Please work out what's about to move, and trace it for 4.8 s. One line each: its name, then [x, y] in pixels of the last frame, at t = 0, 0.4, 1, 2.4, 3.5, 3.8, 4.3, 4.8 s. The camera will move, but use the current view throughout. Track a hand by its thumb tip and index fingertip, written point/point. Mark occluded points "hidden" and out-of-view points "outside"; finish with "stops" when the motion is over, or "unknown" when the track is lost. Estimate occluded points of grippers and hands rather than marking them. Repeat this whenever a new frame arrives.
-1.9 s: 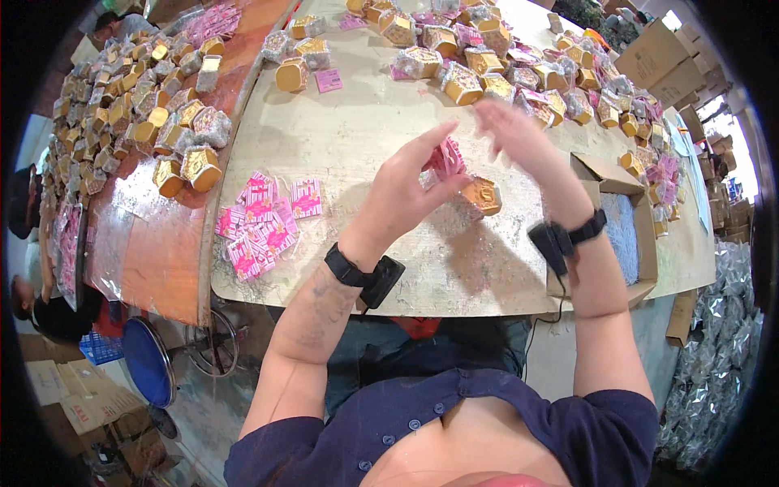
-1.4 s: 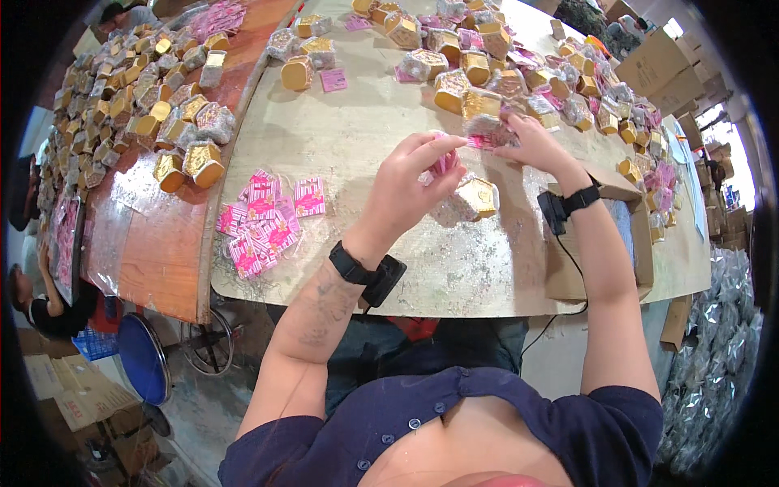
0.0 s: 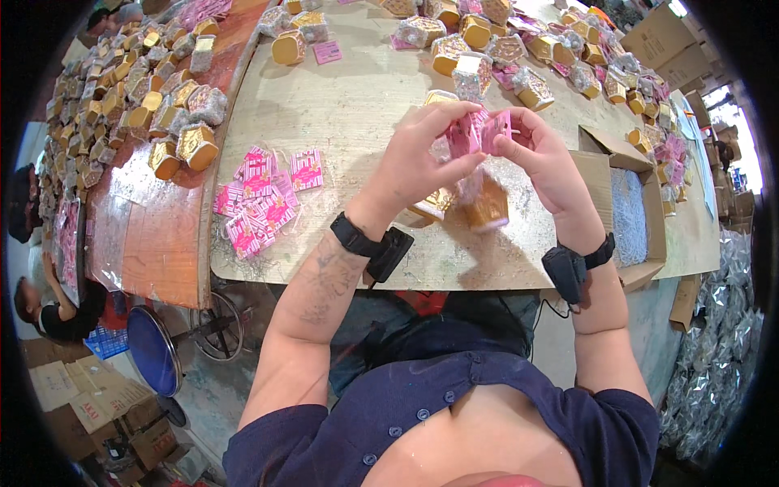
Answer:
bunch of gold house ornaments with pink tags: [448, 168] [460, 166] [466, 166] [478, 164] [460, 172] [459, 168] [466, 169] [471, 171]
gold house ornament with pink tag: [484, 203] [486, 182] hidden hidden hidden hidden hidden hidden
gold house ornament with pink tag: [531, 89] [531, 89] [531, 89] [531, 89] hidden hidden [502, 71] [515, 140]
left hand: [473, 155]/[474, 107] [473, 157]/[475, 109] [482, 171]/[478, 115] [481, 179]/[494, 124] [474, 164]/[473, 112] [475, 160]/[472, 108] [474, 155]/[470, 103] [478, 161]/[475, 110]
right hand: [494, 141]/[489, 120] [478, 146]/[478, 104] [486, 146]/[474, 117] [492, 154]/[481, 113] [518, 78]/[521, 70] [521, 73]/[515, 64] [530, 110]/[532, 102] [531, 114]/[522, 111]

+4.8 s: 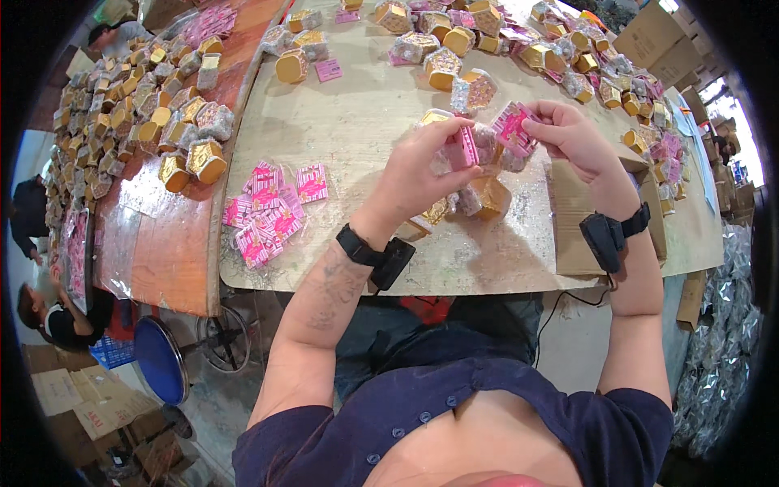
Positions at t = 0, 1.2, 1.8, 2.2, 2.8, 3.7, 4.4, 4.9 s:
gold house ornament with pink tag: [510, 149] [498, 177] [498, 166] hidden hidden hidden hidden hidden
gold house ornament with pink tag: [472, 91] [472, 91] [472, 91] [472, 91] [472, 91] [489, 96] [500, 134] hidden
left hand: [473, 170]/[468, 122] [480, 186]/[488, 137] [476, 177]/[472, 124] [484, 189]/[476, 132] [461, 170]/[454, 116] [465, 165]/[456, 119] [467, 176]/[474, 131] [477, 193]/[487, 132]
right hand: [523, 123]/[515, 120] [491, 162]/[476, 153] [512, 134]/[497, 128] [484, 149]/[469, 150] [516, 106]/[505, 97] [494, 125]/[488, 121] [478, 166]/[455, 148] [473, 188]/[459, 163]

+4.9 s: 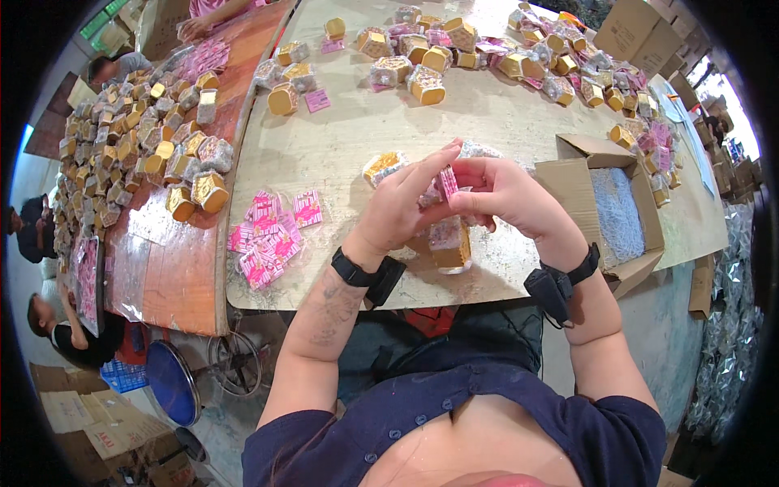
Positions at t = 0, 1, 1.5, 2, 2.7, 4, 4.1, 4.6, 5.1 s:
thin pale plastic tie: hidden hidden hidden hidden [660, 168] [470, 122] [469, 126] [477, 131] [455, 148]
left hand: [458, 205]/[459, 146] [454, 195]/[447, 146] [458, 196]/[449, 138] [451, 193]/[443, 138] [451, 193]/[446, 141] [449, 188]/[444, 138] [449, 188]/[443, 138] [448, 186]/[441, 135] [458, 200]/[449, 144]
right hand: [450, 200]/[439, 179] [553, 154]/[549, 138] [599, 194]/[597, 188] [629, 184]/[633, 185] [668, 161]/[661, 161] [494, 109]/[479, 113] [491, 110]/[478, 114] [491, 118]/[483, 122] [464, 139]/[456, 143]

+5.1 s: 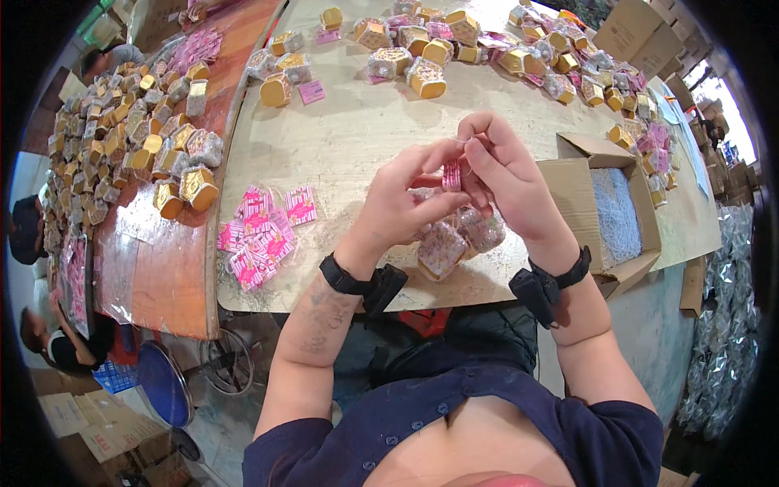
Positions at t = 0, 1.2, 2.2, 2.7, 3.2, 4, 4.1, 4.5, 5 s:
bunch of gold house ornaments with pink tags: [454, 219] [455, 232] [462, 229] [464, 229] [463, 228] [457, 230] stops
thin pale plastic tie: [463, 146] [456, 211] [486, 161] [490, 154] [486, 151] [451, 168] [453, 172] [470, 172] [464, 193]
left hand: [461, 199]/[452, 140] [437, 166]/[455, 179] [441, 168]/[459, 176] [443, 171]/[460, 177] [449, 173]/[452, 187] [439, 167]/[446, 180] [446, 177]/[451, 190] [454, 186]/[454, 185] [447, 217]/[458, 200]
right hand: [472, 137]/[463, 141] [476, 199]/[466, 187] [499, 117]/[496, 120] [519, 101]/[509, 108] [511, 113]/[503, 115] [466, 182]/[462, 163] [466, 184]/[461, 166] [480, 181]/[476, 172] [475, 186]/[466, 180]

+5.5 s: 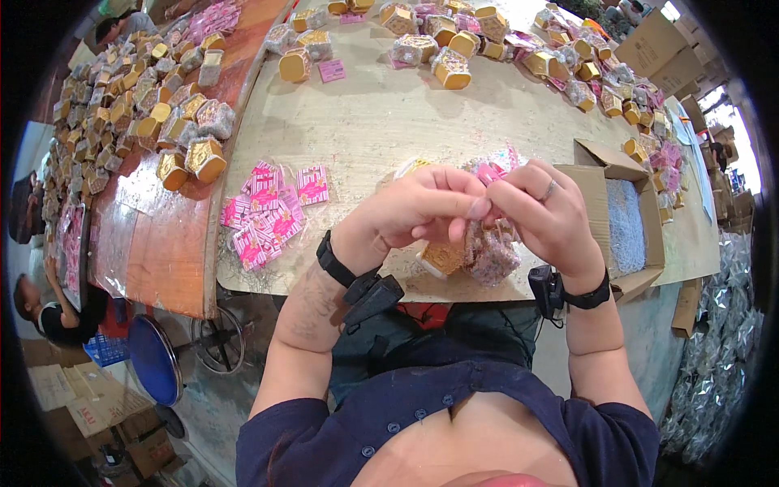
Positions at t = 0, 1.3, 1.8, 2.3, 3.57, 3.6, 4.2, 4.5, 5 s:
gold house ornament with pink tag: hidden hidden hidden hidden [496, 128] [496, 128] [493, 119] [494, 118] [485, 114]
gold house ornament with pink tag: hidden hidden [508, 81] [516, 198] stops
gold house ornament with pink tag: hidden hidden [467, 94] [435, 241] stops
left hand: [478, 197]/[487, 214] [399, 125]/[417, 144] [383, 123]/[401, 139] [398, 133]/[413, 147] [425, 163]/[426, 153] [425, 166]/[426, 156] [425, 192]/[426, 173] [429, 172]/[428, 161] [413, 125]/[403, 120]
right hand: [501, 207]/[492, 193] [562, 77]/[574, 60] [505, 136]/[485, 104] [490, 23]/[495, 24] [526, 165]/[511, 126] [524, 161]/[512, 122] [521, 142]/[519, 121] [523, 135]/[519, 125] [526, 109]/[517, 107]

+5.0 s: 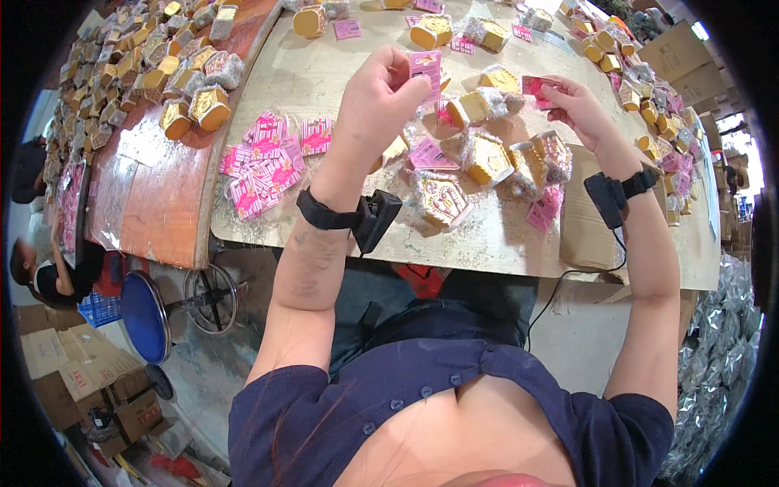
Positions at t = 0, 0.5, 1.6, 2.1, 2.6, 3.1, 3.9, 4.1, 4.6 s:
gold house ornament with pink tag: [477, 107] [488, 103] [446, 115] [447, 115] [437, 105] [440, 104] [447, 112] [447, 114] [442, 108]
gold house ornament with pink tag: [502, 85] [529, 91] [493, 115] [498, 114] [489, 108] [487, 104] hidden hidden hidden
gold house ornament with pink tag: [553, 157] [553, 157] [553, 157] [551, 160] [531, 131] [527, 92] [506, 148] [511, 154] [517, 162]
gold house ornament with pink tag: [526, 169] [526, 169] [526, 169] [526, 169] [508, 163] [484, 156] [477, 155] [481, 160] [481, 169]
left hand: [427, 81]/[417, 76] [459, 96]/[443, 68] [471, 114]/[480, 66] [475, 111]/[475, 65] [472, 111]/[457, 47] [469, 115]/[464, 56] [483, 124]/[471, 62] [487, 131]/[480, 64] [480, 124]/[471, 53]
right hand: [543, 85]/[535, 83] [536, 76]/[532, 66] [570, 210]/[574, 196] [544, 213]/[556, 195] [600, 134]/[594, 127] [602, 94]/[601, 83] [513, 80]/[501, 77] [499, 85]/[489, 80] [515, 75]/[501, 65]

